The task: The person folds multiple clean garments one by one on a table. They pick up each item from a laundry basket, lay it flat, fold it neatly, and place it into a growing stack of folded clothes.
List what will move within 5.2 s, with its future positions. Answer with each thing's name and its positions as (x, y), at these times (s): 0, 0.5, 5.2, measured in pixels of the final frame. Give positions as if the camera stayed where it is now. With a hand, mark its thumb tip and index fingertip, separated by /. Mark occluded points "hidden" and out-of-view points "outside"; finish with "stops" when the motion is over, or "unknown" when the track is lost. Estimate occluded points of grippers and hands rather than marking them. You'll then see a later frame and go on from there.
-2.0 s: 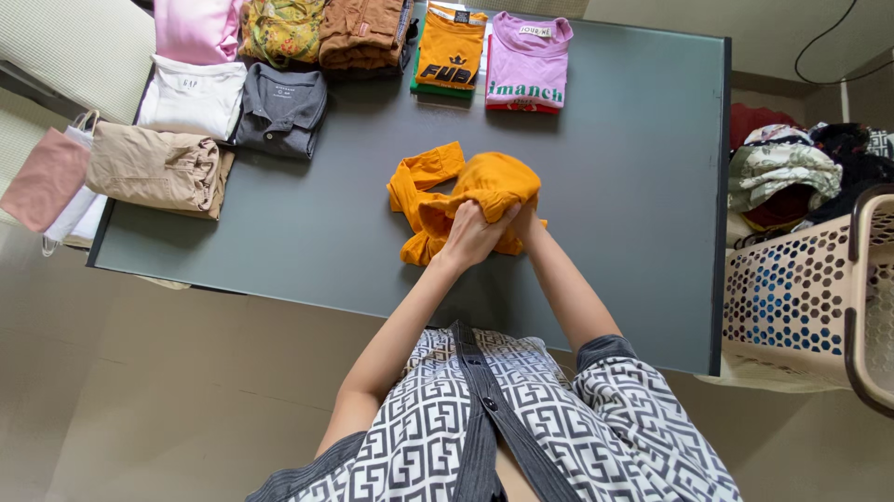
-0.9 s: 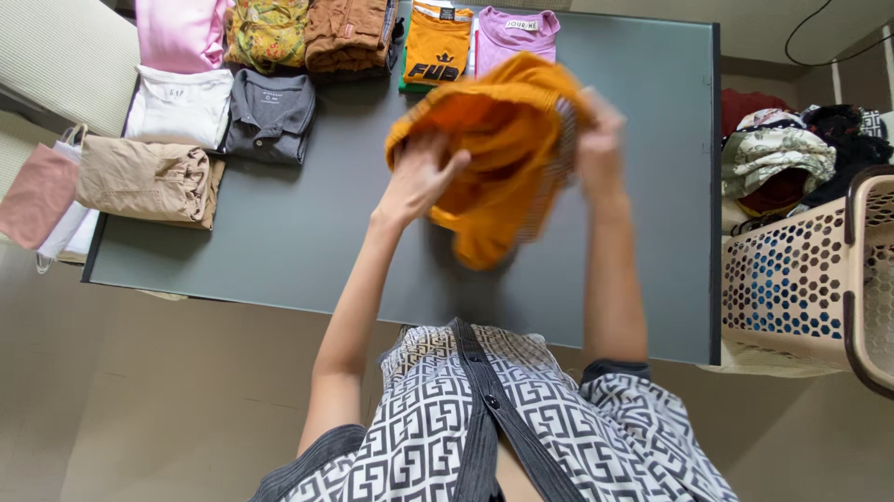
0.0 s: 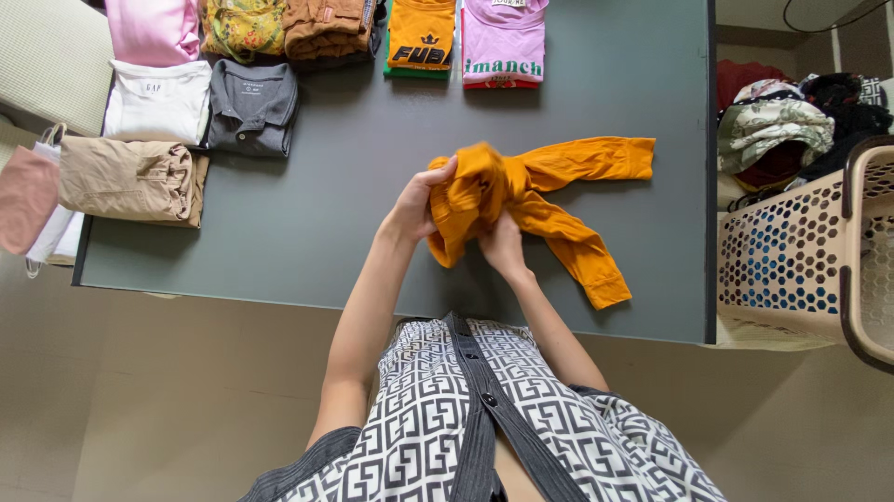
orange pants: (514, 192) (483, 173) (415, 40)
left hand: (449, 158)/(470, 163) (473, 169)/(475, 157) outside
right hand: (477, 223)/(488, 198) (497, 180)/(492, 164) unknown

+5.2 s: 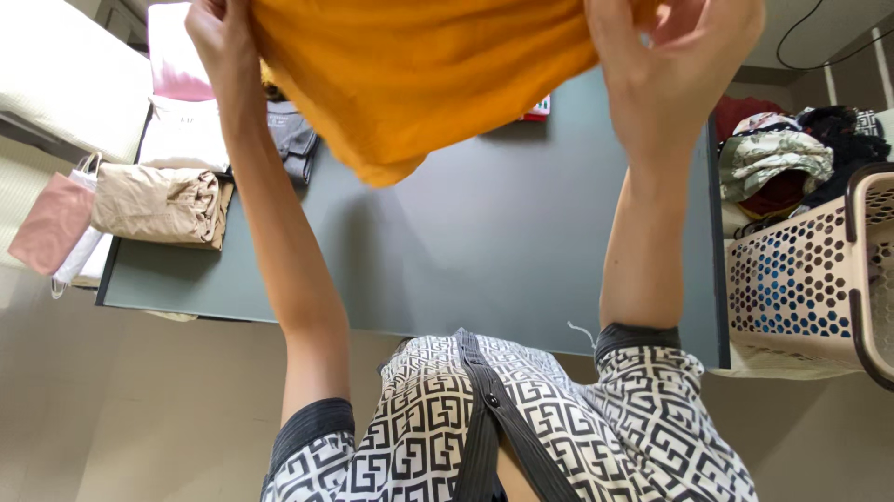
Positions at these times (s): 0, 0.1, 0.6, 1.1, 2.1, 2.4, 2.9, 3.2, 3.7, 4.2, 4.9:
orange pants: (412, 70) (436, 70) (499, 195) (489, 207) (481, 209) (483, 214) (473, 202) (507, 203) (500, 200) (506, 205) (541, 208)
left hand: outside/(252, 15) outside (453, 147)/(446, 151) (366, 245)/(372, 254) (341, 249)/(337, 255) (349, 241)/(347, 245) (393, 181)/(379, 176) (546, 233)/(526, 204) (435, 252)/(429, 237) (455, 232)/(446, 221) (595, 229)/(585, 195)

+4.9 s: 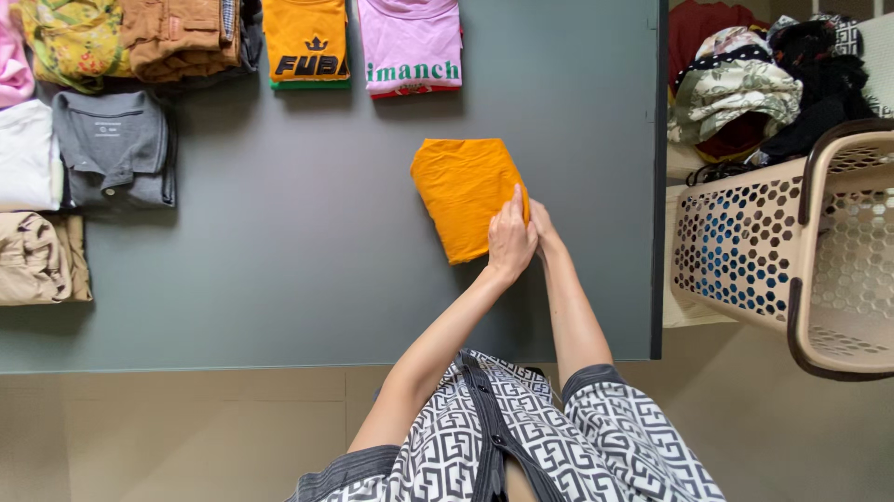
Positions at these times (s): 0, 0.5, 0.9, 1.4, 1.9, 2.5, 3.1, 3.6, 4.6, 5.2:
orange pants: (468, 194) (463, 179) (466, 195) (436, 219) (321, 192) (215, 186) outside outside outside outside
left hand: (529, 224)/(515, 184) (488, 209)/(484, 184) (466, 213)/(450, 185) (413, 231)/(414, 219) (293, 205)/(322, 195) (117, 159)/(200, 155) outside (147, 51)/(143, 38) (590, 251)/(596, 253) (684, 289)/(685, 293)
right hand: (524, 188)/(512, 190) (499, 185)/(514, 161) (488, 201)/(502, 177) (460, 204)/(453, 202) (298, 243)/(288, 214) (236, 167)/(242, 158) outside (217, 7)/(240, 17) (611, 280)/(600, 275) (706, 311)/(696, 307)

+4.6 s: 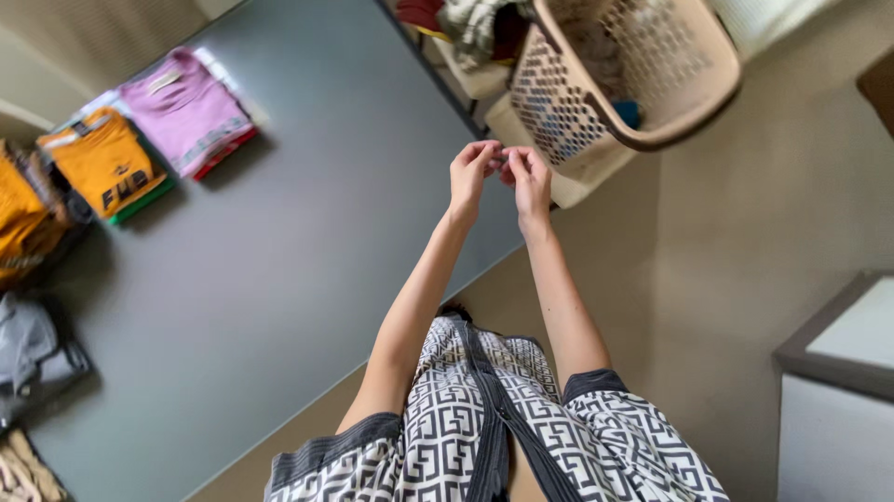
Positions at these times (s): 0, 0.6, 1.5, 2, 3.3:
teal garment: (624, 113) (624, 113) (624, 113) (627, 135) (472, 132)
left hand: (487, 147)/(495, 145) (598, 134)/(604, 137) (621, 83)/(602, 92) (635, 77)/(622, 83) (529, 161)/(505, 162)
right hand: (512, 150)/(503, 154) (620, 133)/(612, 136) (597, 115)/(609, 83) (585, 125)/(580, 109) (549, 95)/(544, 51)

